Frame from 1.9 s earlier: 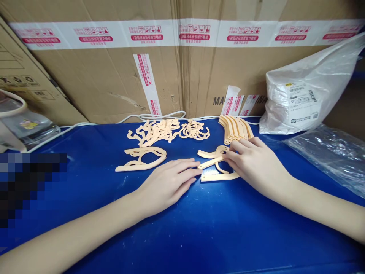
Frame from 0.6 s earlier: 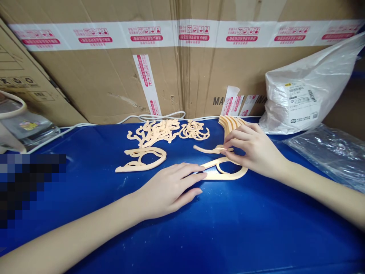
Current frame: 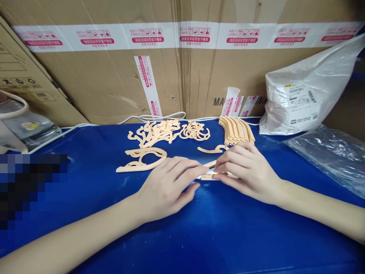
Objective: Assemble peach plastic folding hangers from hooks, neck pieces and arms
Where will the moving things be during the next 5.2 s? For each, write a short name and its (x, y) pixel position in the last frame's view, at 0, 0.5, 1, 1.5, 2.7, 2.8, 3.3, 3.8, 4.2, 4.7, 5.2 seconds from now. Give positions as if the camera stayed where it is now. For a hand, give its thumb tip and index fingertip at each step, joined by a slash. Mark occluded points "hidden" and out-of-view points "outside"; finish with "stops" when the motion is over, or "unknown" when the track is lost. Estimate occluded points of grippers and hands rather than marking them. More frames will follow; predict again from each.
peach folding hanger body with two arms and hook: (216, 169) (225, 168) (218, 167) (219, 165) (229, 164) (229, 164) (228, 165) (227, 163) (227, 164) stops
small peach curved hook piece: hidden hidden hidden (194, 170) (196, 162) (193, 159) (191, 156) (194, 159) (195, 160) (194, 179) (192, 178)
left hand: (197, 182)/(207, 171) (208, 196)/(202, 186) (197, 180)/(200, 176) (195, 173)/(196, 170) (192, 169)/(200, 158) (190, 166)/(198, 153) (188, 163)/(192, 158) (191, 167)/(193, 160) (192, 167)/(195, 159) (204, 186)/(178, 186) (199, 180)/(187, 183)
right hand: (218, 174)/(219, 174) (216, 192)/(216, 193) (218, 178)/(221, 175) (213, 183)/(219, 183) (214, 190)/(212, 184) (214, 191)/(213, 185) (213, 194)/(211, 186) (212, 193)/(208, 182) (214, 190)/(209, 184) (212, 183)/(211, 179) (212, 182)/(209, 179)

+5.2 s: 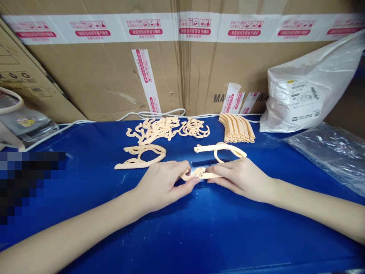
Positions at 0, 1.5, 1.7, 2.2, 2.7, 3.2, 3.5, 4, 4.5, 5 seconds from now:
peach folding hanger body with two arms and hook: (225, 158) (227, 162) (224, 165) stops
small peach curved hook piece: (191, 175) (196, 185) (195, 185) (193, 183) (193, 184) (197, 187) (196, 187) (195, 186) (192, 192) hidden
left hand: (198, 177)/(185, 180) (202, 189)/(188, 188) (202, 190)/(189, 189) (204, 194)/(187, 190) (204, 192)/(187, 192) (203, 193)/(186, 193) (197, 188)/(185, 189) (198, 189)/(187, 189) (198, 188)/(186, 193) (204, 195)/(191, 192)
right hand: (211, 180)/(208, 176) (212, 191)/(206, 182) (214, 194)/(207, 183) (212, 190)/(211, 187) (212, 191)/(218, 190) (211, 193)/(218, 192) stops

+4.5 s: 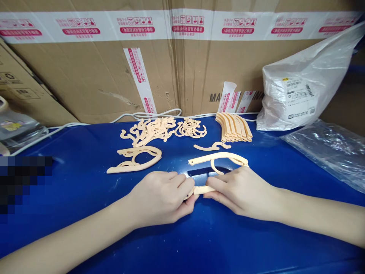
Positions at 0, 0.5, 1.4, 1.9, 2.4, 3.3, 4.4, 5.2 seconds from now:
peach folding hanger body with two arms and hook: (223, 166) (223, 165) (215, 162) (214, 163) (211, 153) (215, 161) (209, 170) (205, 189)
small peach curved hook piece: (188, 196) hidden hidden (156, 158) (187, 151) (204, 173) (192, 168) (192, 178)
left hand: (194, 191)/(182, 196) (201, 199)/(187, 196) (191, 187)/(183, 190) (179, 190)/(187, 188) (167, 170)/(189, 168) (191, 185)/(186, 181) (192, 178)/(179, 167) (187, 171)/(181, 155)
right hand: (207, 194)/(218, 195) (207, 195)/(219, 195) (219, 157)/(214, 155) (220, 155)/(209, 153) (220, 150)/(213, 150) (221, 147)/(217, 144) (218, 164)/(213, 161) (220, 182)/(207, 178)

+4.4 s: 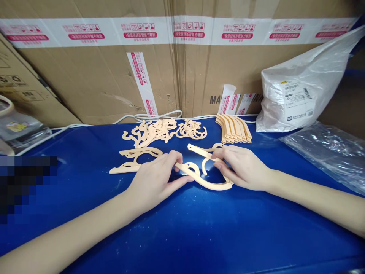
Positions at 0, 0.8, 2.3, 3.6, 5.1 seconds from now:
peach folding hanger body with two arms and hook: (209, 170) (205, 189) (191, 179) (183, 177) (188, 167)
small peach curved hook piece: (193, 168) (193, 179) (195, 160) (188, 155) (193, 157)
small peach curved hook piece: (213, 148) (213, 148) (213, 148) (217, 162) (218, 162)
left hand: (193, 178)/(180, 167) (188, 171)/(182, 156) (184, 172)/(197, 173) (173, 164)/(185, 165) (198, 185)/(183, 190)
right hand: (218, 165)/(213, 161) (220, 182)/(207, 178) (209, 183)/(209, 177) (225, 155)/(216, 158) (219, 163)/(224, 167)

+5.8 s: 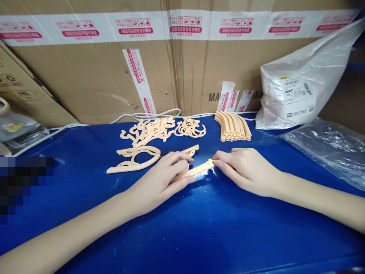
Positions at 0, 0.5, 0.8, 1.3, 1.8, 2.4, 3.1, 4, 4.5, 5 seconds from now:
small peach curved hook piece: (191, 153) (192, 153) (194, 156) (194, 155) (195, 157) (196, 157) (196, 157) (197, 158) stops
small peach curved hook piece: (213, 161) (216, 163) (216, 166) (216, 166) (216, 168) (217, 167) (216, 169) stops
left hand: (192, 177)/(181, 185) (192, 179)/(190, 184) (192, 181)/(191, 187) (192, 181)/(192, 183) (191, 182)/(188, 187) (192, 181)/(188, 186) (192, 181)/(192, 184) (192, 183)/(190, 186) (192, 183)/(190, 186) (194, 186)/(190, 189)
right hand: (216, 162)/(218, 169) (211, 170)/(219, 178) (212, 174)/(220, 178) (213, 170)/(223, 178) (212, 173)/(221, 180) (212, 173)/(221, 180) (212, 175)/(221, 176) (213, 177)/(220, 175) (212, 177)/(221, 176) (208, 181)/(221, 180)

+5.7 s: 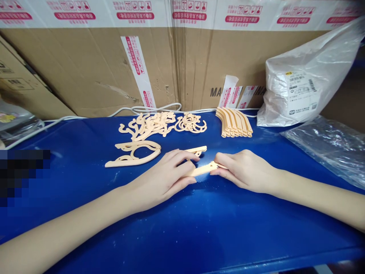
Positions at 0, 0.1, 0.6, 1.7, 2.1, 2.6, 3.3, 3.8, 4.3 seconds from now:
peach folding hanger body with two arms and hook: (191, 162) (191, 162) (191, 164) (188, 165) (183, 167) (183, 168) (187, 172) (190, 166) (199, 172)
small peach curved hook piece: (198, 154) (198, 154) (199, 155) (193, 151) (185, 144) (181, 141) (186, 145) (188, 146) (190, 157)
small peach curved hook piece: (220, 165) (220, 166) hidden (224, 173) (222, 170) (202, 171) hidden hidden (208, 156)
left hand: (194, 179)/(193, 181) (194, 179)/(192, 182) (195, 179)/(191, 183) (195, 182)/(190, 178) (179, 164)/(192, 149) (182, 161)/(186, 145) (176, 157)/(189, 150) (170, 160)/(191, 154) (178, 160)/(190, 153)
right hand: (213, 172)/(222, 171) (213, 173)/(222, 170) (214, 174)/(222, 169) (217, 180)/(221, 175) (223, 184)/(219, 186) (218, 189)/(214, 187) (222, 200)/(209, 201) (222, 180)/(205, 181) (218, 161)/(210, 165)

